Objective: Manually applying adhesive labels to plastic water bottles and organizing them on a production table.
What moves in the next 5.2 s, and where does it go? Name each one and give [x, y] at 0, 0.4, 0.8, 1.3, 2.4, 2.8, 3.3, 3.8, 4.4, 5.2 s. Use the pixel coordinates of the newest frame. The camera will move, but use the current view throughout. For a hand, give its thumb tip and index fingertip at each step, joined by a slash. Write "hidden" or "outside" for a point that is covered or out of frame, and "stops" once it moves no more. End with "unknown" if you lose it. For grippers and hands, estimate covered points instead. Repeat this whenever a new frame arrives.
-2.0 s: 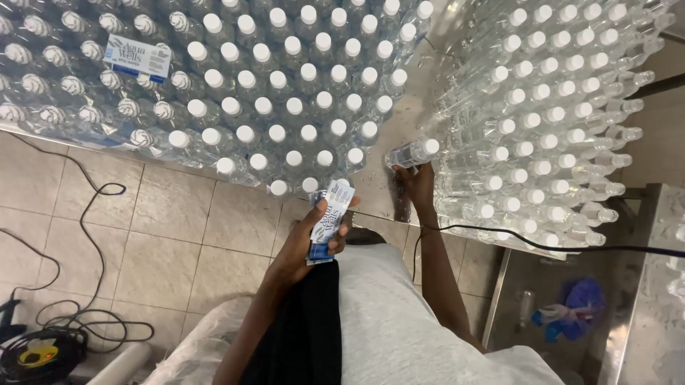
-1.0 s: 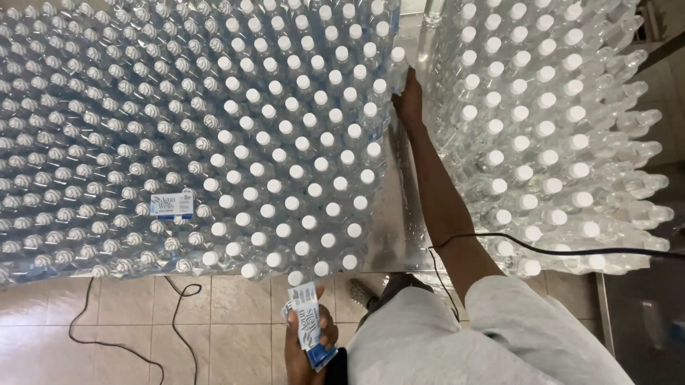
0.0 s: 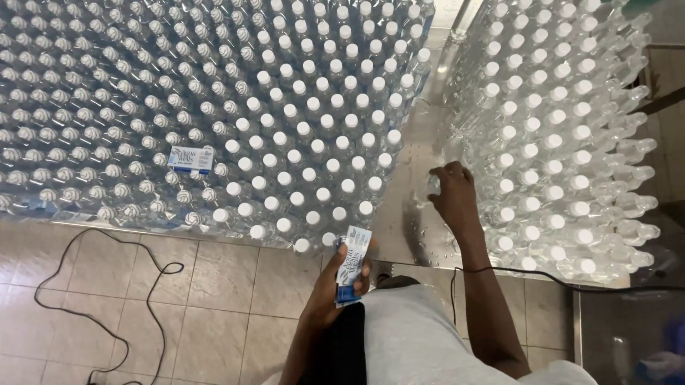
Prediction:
stack of blue and white labels: [351, 264] [375, 257] [377, 267] [376, 258] [364, 254] [356, 254] [343, 260] [337, 264] [339, 265] [372, 253]
clear water bottle with white cap: [439, 182] [420, 208] [420, 208] [420, 208] [424, 205] [422, 204] [426, 150] [419, 67] stops
clear water bottle with white cap: hidden hidden hidden hidden hidden hidden hidden hidden [445, 145] [423, 201]
blue and white bottle label: hidden hidden [391, 246] [435, 208] [426, 206] [422, 208] [422, 156] hidden hidden hidden
left hand: [343, 245]/[374, 246] [367, 236]/[394, 247] [373, 242]/[394, 260] [371, 236]/[389, 256] [358, 234]/[381, 249] [349, 237]/[374, 245] [335, 245]/[365, 242] [328, 247]/[357, 242] [329, 249]/[360, 245] [369, 232]/[390, 250]
right hand: [430, 199]/[432, 172] [392, 238]/[392, 214] [394, 248]/[396, 229] [442, 200]/[442, 190] [412, 218]/[441, 199] [405, 220]/[426, 205] [408, 165]/[428, 156] [467, 114]/[483, 78] [431, 158]/[438, 124] [389, 237]/[390, 213]

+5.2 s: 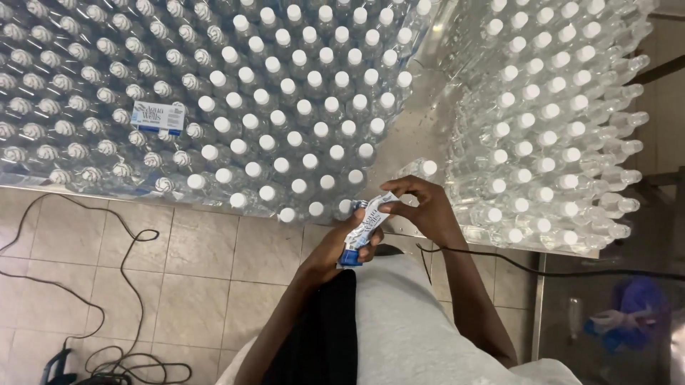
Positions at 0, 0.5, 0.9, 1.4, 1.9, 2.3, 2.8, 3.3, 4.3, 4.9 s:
clear water bottle with white cap: [414, 173] [414, 173] [414, 173] [414, 173] [414, 173] [415, 172] [394, 133] stops
clear water bottle with white cap: hidden hidden hidden hidden hidden hidden hidden [461, 88] [430, 176] [428, 184]
blue and white bottle label: [377, 210] [428, 164] [425, 162] [424, 167] [411, 175] [411, 175] [389, 139] hidden hidden hidden
left hand: [361, 206]/[382, 225] [355, 209]/[379, 220] [354, 209]/[382, 215] [353, 208]/[380, 212] [354, 207]/[379, 214] [350, 206]/[373, 217] [345, 212]/[374, 213] [348, 214]/[379, 217] [358, 215]/[385, 224] [357, 223]/[382, 237]
right hand: [381, 211]/[383, 186] [439, 155]/[443, 145] [442, 171]/[441, 162] [419, 180]/[443, 158] [403, 189]/[420, 176] [404, 189]/[417, 179] [386, 152]/[400, 138] [450, 80]/[471, 63] [417, 187]/[436, 148] [419, 191]/[425, 179]

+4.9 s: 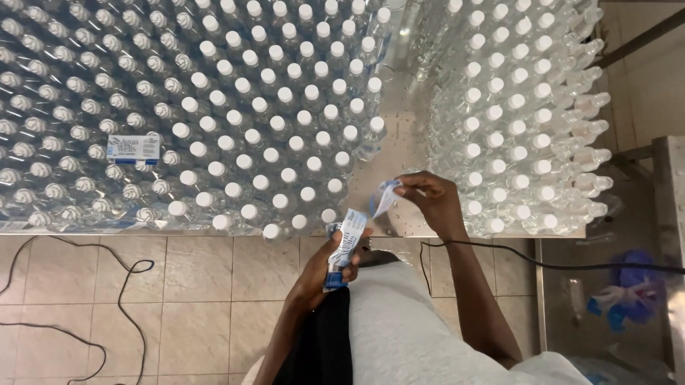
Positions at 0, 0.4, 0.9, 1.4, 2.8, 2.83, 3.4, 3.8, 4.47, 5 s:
stack of blue and white labels: [345, 247] [348, 250] [352, 252] [344, 251] [324, 277] [325, 280] [348, 291] [383, 291] [389, 302] [390, 299]
clear water bottle with white cap: [402, 186] [402, 186] [402, 186] [407, 185] [365, 163] stops
clear water bottle with white cap: hidden hidden hidden hidden [443, 213] [443, 215] [394, 221] [393, 227] stops
blue and white bottle label: [384, 198] [418, 177] [414, 176] [409, 185] hidden hidden hidden hidden hidden hidden
left hand: [337, 232]/[364, 243] [340, 235]/[371, 239] [348, 235]/[374, 238] [338, 236]/[367, 237] [317, 262]/[350, 259] [318, 264]/[352, 261] [338, 276]/[371, 274] [376, 274]/[401, 280] [377, 281]/[403, 270] [376, 277]/[404, 284]
right hand: [396, 194]/[400, 181] [432, 177]/[438, 167] [404, 189]/[431, 165] [397, 198]/[424, 176] [453, 208]/[466, 191] [451, 212]/[464, 193] [400, 229]/[403, 206] [393, 273]/[388, 240] [413, 223]/[416, 220] [399, 238]/[416, 204]

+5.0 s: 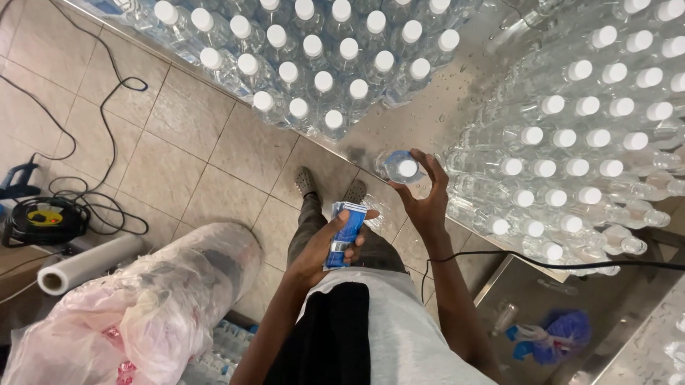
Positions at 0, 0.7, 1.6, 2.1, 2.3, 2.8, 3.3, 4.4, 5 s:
stack of blue and white labels: [345, 235] [327, 236] [289, 228] [311, 228] [309, 227] [325, 202] [326, 187] [329, 189] [319, 188]
clear water bottle with white cap: [394, 166] [395, 167] [371, 112] stops
clear water bottle with white cap: hidden hidden hidden [469, 163] [424, 162] [408, 166] stops
blue and white bottle label: hidden hidden hidden hidden hidden hidden [328, 200] [428, 157] [425, 162]
left hand: [344, 207]/[367, 228] [323, 210]/[354, 215] [283, 200]/[317, 213] [315, 200]/[351, 212] [313, 198]/[349, 215] [320, 167]/[355, 181] [310, 152]/[345, 156] [316, 155]/[343, 160] [305, 156]/[336, 160]
right hand: [390, 183]/[429, 157] [380, 177]/[407, 152] [407, 152]/[435, 135] [463, 171]/[481, 142] [420, 172]/[440, 139] [334, 229]/[344, 202] [330, 207]/[334, 194] [447, 149]/[458, 151] [421, 169]/[446, 161]

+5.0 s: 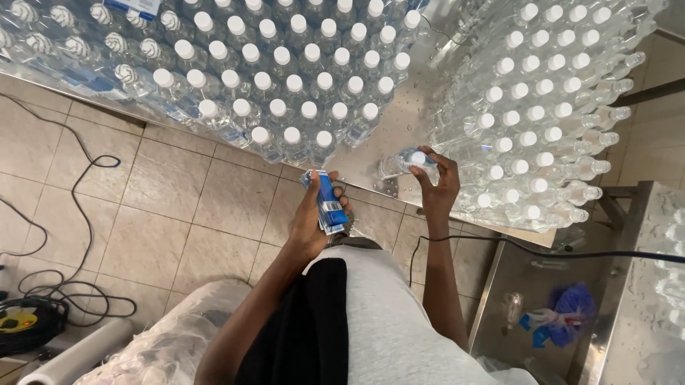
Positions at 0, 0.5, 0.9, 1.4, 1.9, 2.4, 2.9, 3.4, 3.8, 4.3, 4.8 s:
stack of blue and white labels: [327, 202] [326, 201] [318, 205] [311, 213] [304, 216] [307, 214] [307, 207] [315, 203] [321, 204] [322, 204] [326, 214]
clear water bottle with white cap: [400, 165] [399, 164] [400, 165] [385, 160] [347, 149] stops
blue and white bottle label: [413, 160] [403, 163] [394, 167] [379, 163] hidden hidden hidden hidden hidden hidden hidden
blue and white bottle label: hidden hidden hidden hidden hidden hidden hidden [326, 210] [338, 197] [358, 174] [338, 260]
left hand: [311, 175]/[336, 175] [308, 174]/[334, 174] [298, 178]/[325, 177] [289, 188]/[318, 185] [280, 193]/[305, 189] [288, 192]/[307, 188] [288, 187]/[307, 186] [296, 180]/[314, 182] [306, 174]/[333, 171] [310, 175]/[343, 183] [320, 183]/[359, 188]
right hand: [411, 167]/[430, 155] [393, 176]/[427, 150] [381, 178]/[405, 164] [365, 175]/[388, 160] [343, 188]/[360, 163] [325, 242]/[323, 217] [321, 229]/[318, 212] [335, 213]/[334, 198] [345, 200]/[346, 181] [379, 175]/[381, 161] [360, 238]/[351, 224]

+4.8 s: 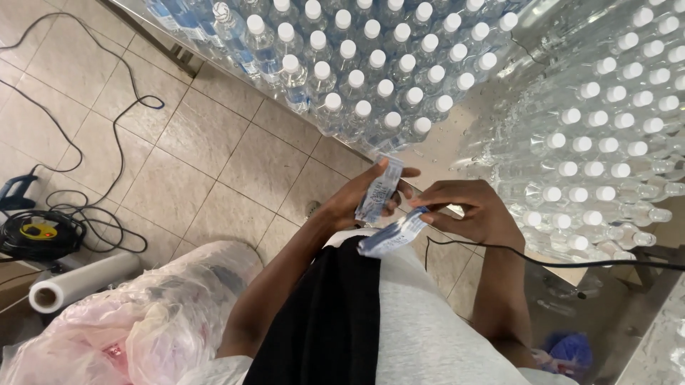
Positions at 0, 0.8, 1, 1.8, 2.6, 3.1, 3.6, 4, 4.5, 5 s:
stack of blue and white labels: [380, 190] [386, 208] [381, 207] [395, 205] [382, 204] [378, 199] [354, 201] stops
left hand: [384, 158]/[417, 174] [396, 180]/[415, 202] [390, 178]/[414, 197] [400, 166]/[419, 200] [390, 174]/[410, 198] [382, 172]/[407, 185] [353, 176]/[385, 184] stops
right hand: [420, 217]/[415, 202] [415, 181]/[425, 156] [512, 144]/[558, 126] [449, 171]/[477, 138] [480, 159]/[491, 152] [484, 172]/[494, 161] [457, 171]/[487, 160] [455, 167]/[488, 157] [447, 167]/[484, 158] [441, 168]/[470, 157]

